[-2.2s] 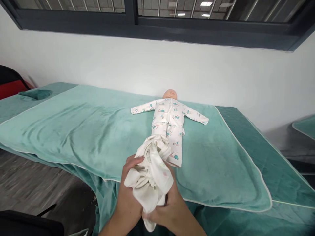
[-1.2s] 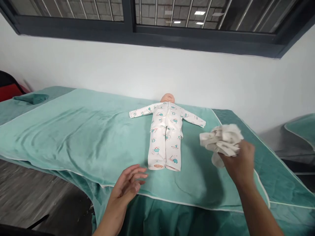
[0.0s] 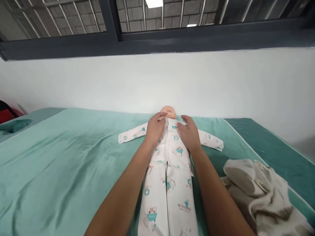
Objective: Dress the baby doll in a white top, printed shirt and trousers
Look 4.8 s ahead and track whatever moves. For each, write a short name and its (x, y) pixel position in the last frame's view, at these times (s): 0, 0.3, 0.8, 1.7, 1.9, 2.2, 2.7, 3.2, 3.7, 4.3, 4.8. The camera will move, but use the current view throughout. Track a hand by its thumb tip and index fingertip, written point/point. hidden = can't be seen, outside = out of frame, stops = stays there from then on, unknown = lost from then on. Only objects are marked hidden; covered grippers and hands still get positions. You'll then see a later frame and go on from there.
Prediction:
left hand: (165, 120)/(168, 115) (166, 122)/(170, 118) (165, 122)/(171, 119) (165, 122)/(172, 119) (165, 122)/(174, 122) (165, 122)/(171, 119) (164, 128)/(171, 127) (164, 129)/(169, 129) (165, 130)/(169, 128) (166, 131)/(171, 130) (166, 132)/(169, 137)
right hand: (179, 123)/(179, 117) (175, 124)/(172, 121) (174, 124)/(170, 121) (174, 124)/(172, 119) (173, 124)/(172, 119) (174, 124)/(173, 120) (177, 126)/(173, 123) (175, 132)/(170, 132) (173, 134)/(167, 131) (174, 134)/(171, 132) (179, 135)/(174, 138)

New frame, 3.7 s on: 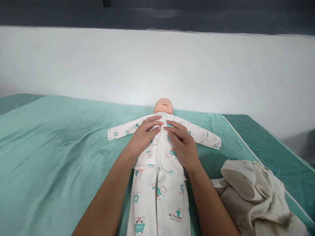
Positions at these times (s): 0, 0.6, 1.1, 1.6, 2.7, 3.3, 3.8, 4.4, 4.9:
left hand: (161, 127)/(165, 125) (162, 128)/(167, 127) (162, 130)/(165, 135) (162, 143)/(162, 144) (163, 143)/(161, 144) (160, 140)/(160, 143) (157, 144)/(159, 145) (164, 145)/(161, 145) (164, 146)/(158, 145)
right hand: (170, 132)/(163, 129) (171, 132)/(168, 130) (177, 134)/(171, 137) (169, 134)/(166, 141) (165, 137)/(164, 144) (163, 143)/(162, 146) (162, 144)/(163, 147) (163, 142)/(163, 143) (164, 141)/(162, 143)

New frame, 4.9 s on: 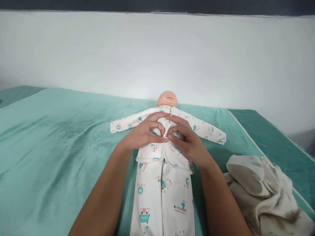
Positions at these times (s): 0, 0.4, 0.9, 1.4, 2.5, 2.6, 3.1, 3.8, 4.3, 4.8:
printed baby shirt: (165, 136) (165, 136) (166, 135) (166, 135) (167, 131) (167, 130) (168, 132) (143, 142) (142, 145) (148, 143)
baby doll: (166, 129) (166, 129) (166, 129) (166, 129) (166, 129) (166, 129) (166, 129) (165, 123) (167, 125) (175, 123)
left hand: (169, 139)/(163, 139) (168, 136)/(165, 137) (170, 133)/(171, 134) (166, 126)/(164, 123) (144, 116)/(149, 110) (147, 117)/(154, 111) (139, 118)/(145, 111) (144, 123)/(145, 109) (145, 122)/(143, 112) (143, 123)/(139, 119)
right hand: (169, 134)/(167, 136) (166, 136)/(167, 139) (171, 128)/(171, 127) (170, 134)/(169, 125) (186, 119)/(184, 113) (183, 119)/(178, 113) (198, 120)/(191, 118) (156, 116)/(154, 114) (146, 121)/(146, 119) (162, 110)/(161, 111)

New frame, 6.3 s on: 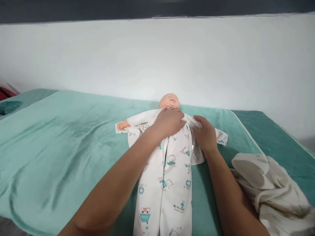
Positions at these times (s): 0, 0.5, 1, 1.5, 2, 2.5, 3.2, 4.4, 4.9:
printed baby shirt: (196, 148) (197, 149) (192, 143) (194, 142) (191, 140) stops
printed baby trousers: (164, 174) (164, 174) (164, 174) (164, 174) (164, 174) (153, 171) (153, 203) (153, 226) (148, 235)
baby doll: (168, 129) (166, 128) (153, 124) (156, 126) (158, 128) stops
left hand: (185, 121)/(184, 121) (189, 125)/(189, 124) (172, 115)/(175, 116) (178, 121)/(182, 117) (175, 117)/(175, 116) (162, 120)/(160, 119) (146, 144)/(141, 147) (138, 177)/(133, 186) outside/(144, 196)
right hand: (195, 128)/(192, 117) (199, 126)/(194, 119) (206, 125)/(202, 120) (216, 123)/(220, 118) (200, 119)/(200, 113) (167, 127)/(168, 117) (173, 151)/(179, 152) (179, 191)/(184, 199) outside/(172, 200)

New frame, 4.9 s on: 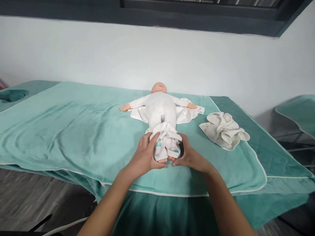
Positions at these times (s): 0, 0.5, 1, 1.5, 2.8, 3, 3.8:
printed baby trousers: (165, 141) (165, 141) (163, 147) (163, 152) (159, 193) (152, 194) (154, 171)
left hand: (165, 164)/(159, 133) (158, 151)/(158, 134) (155, 150)/(160, 139) (156, 151)/(159, 145) (144, 165)/(141, 167) (147, 149)/(143, 147) (140, 113)/(129, 121)
right hand: (171, 164)/(175, 133) (169, 148)/(176, 141) (171, 151)/(176, 147) (172, 153)/(171, 151) (162, 168)/(176, 166) (157, 179)/(166, 163) (184, 135)/(204, 143)

